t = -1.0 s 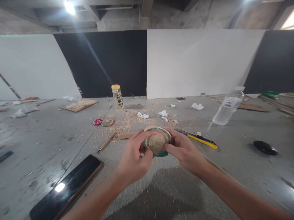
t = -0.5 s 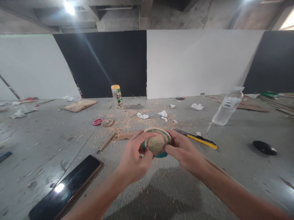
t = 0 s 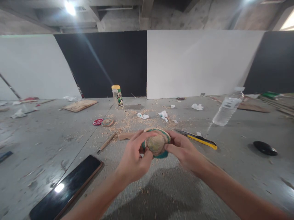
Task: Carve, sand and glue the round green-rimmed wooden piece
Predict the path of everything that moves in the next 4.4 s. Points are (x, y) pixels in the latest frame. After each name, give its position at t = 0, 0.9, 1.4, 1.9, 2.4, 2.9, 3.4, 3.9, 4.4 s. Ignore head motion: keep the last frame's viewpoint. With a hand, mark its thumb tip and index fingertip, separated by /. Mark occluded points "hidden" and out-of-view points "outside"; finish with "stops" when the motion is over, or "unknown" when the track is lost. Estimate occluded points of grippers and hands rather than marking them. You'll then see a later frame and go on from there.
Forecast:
round green-rimmed wooden piece: (156, 144) (160, 148) (158, 145) (158, 144) (159, 142) stops
left hand: (148, 151)/(159, 138) (152, 154)/(161, 144) (150, 150)/(160, 139) (150, 150)/(160, 138) (151, 150)/(163, 134) (152, 150)/(164, 134) (152, 151)/(166, 135) (153, 152)/(163, 133) (155, 149)/(164, 134)
right hand: (161, 145)/(156, 139) (163, 141)/(160, 141) (165, 146)/(156, 137) (163, 147)/(155, 139) (164, 146)/(158, 131) (167, 145)/(158, 131) stops

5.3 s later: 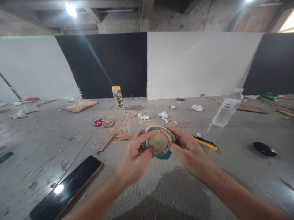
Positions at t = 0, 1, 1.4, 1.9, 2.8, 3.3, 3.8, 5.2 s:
round green-rimmed wooden piece: (159, 142) (155, 145) (154, 150) (152, 152) (155, 158) stops
left hand: (155, 148)/(164, 135) (151, 152)/(157, 136) (154, 154)/(157, 143) (150, 155)/(156, 144) (150, 158)/(154, 158) (148, 153)/(149, 154) (147, 158)/(147, 159) (150, 164)/(152, 167)
right hand: (165, 145)/(159, 131) (160, 145)/(155, 137) (160, 151)/(153, 142) (158, 153)/(151, 141) (155, 161)/(154, 157) (159, 156)/(153, 154) (157, 160)/(154, 155) (154, 163)/(154, 169)

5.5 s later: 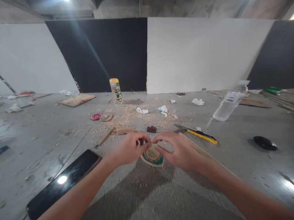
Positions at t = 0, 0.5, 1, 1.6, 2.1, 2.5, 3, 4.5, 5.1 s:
thin metal wire: (152, 144) (157, 139) (157, 140) (158, 139) (158, 141) (159, 138) (159, 138) (159, 137) (156, 141)
left hand: (149, 145)/(151, 148) (151, 140)/(151, 143) (155, 140)/(154, 142) (156, 141)/(157, 145) (157, 142)/(157, 149) (158, 142)/(157, 144) (156, 142)/(155, 152) (152, 141)/(157, 139) (152, 141)/(154, 146)
right hand: (156, 147)/(154, 148) (161, 143)/(160, 147) (160, 141)/(159, 144) (161, 139)/(159, 142) (161, 141)/(160, 147) (162, 137)/(162, 144) (163, 134)/(165, 143) (159, 139)/(161, 148) (159, 141)/(158, 148)

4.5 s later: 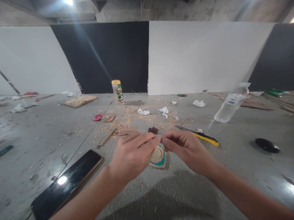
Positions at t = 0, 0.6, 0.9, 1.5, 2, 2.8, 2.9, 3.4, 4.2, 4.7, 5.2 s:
thin metal wire: (161, 138) (158, 142) (159, 143) (162, 141) (160, 143) (160, 143) (160, 144) (159, 147) hidden hidden hidden
left hand: (154, 141)/(160, 140) (155, 141)/(156, 147) (159, 143)/(156, 156) (159, 145)/(163, 148) (153, 144)/(153, 152) (153, 143)/(158, 145) (154, 144)/(156, 149) (155, 149)/(158, 155) (148, 154)/(154, 156) (151, 156)/(150, 153) (152, 160)/(154, 153)
right hand: (162, 139)/(163, 149) (162, 142)/(160, 149) (168, 145)/(160, 152) (166, 142)/(167, 150) (163, 143)/(165, 152) (166, 144)/(168, 151) (166, 144)/(169, 153) (164, 146)/(166, 158) (160, 156)/(159, 161) (160, 152)/(161, 153) (162, 158)/(161, 155)

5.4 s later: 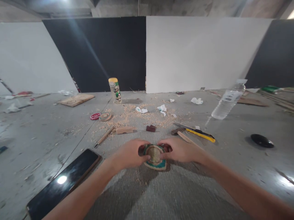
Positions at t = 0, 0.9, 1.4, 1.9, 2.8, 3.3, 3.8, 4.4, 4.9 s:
left hand: (150, 159)/(152, 153) (153, 173)/(153, 153) (153, 162)/(157, 156) (155, 160)/(156, 163) (153, 141)/(156, 140) (150, 133)/(151, 133) (153, 138)/(151, 143) (151, 139)/(153, 146) (154, 139)/(154, 138)
right hand: (161, 157)/(157, 153) (161, 154)/(157, 152) (162, 154)/(159, 148) (160, 158)/(158, 155) (160, 141)/(160, 144) (162, 136)/(162, 140) (163, 140)/(169, 146) (163, 143)/(169, 149) (163, 139)/(169, 146)

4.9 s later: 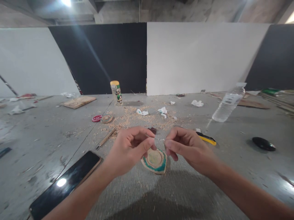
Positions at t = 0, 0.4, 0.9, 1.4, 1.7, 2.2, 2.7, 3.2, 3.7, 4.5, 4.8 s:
thin metal wire: (160, 140) (161, 146) (161, 146) (161, 142) (161, 143) (160, 151) (159, 137) (161, 139) (159, 139) (158, 137) (158, 140)
left hand: (155, 141)/(155, 141) (161, 148)/(157, 154) (161, 150)/(156, 155) (159, 148)/(158, 151) (160, 151)/(158, 150) (159, 162)/(156, 160) (155, 141)/(155, 143) (153, 143)/(153, 147) (152, 141)/(153, 145) (149, 141)/(154, 139) (149, 144)/(155, 146)
right hand: (164, 142)/(169, 149) (164, 144)/(165, 150) (164, 144)/(165, 150) (166, 141)/(164, 144) (164, 141)/(164, 145) (162, 149)/(162, 154) (165, 137)/(164, 139) (165, 141)/(174, 152) (166, 139)/(164, 142) (161, 139)/(160, 144) (162, 142)/(161, 148)

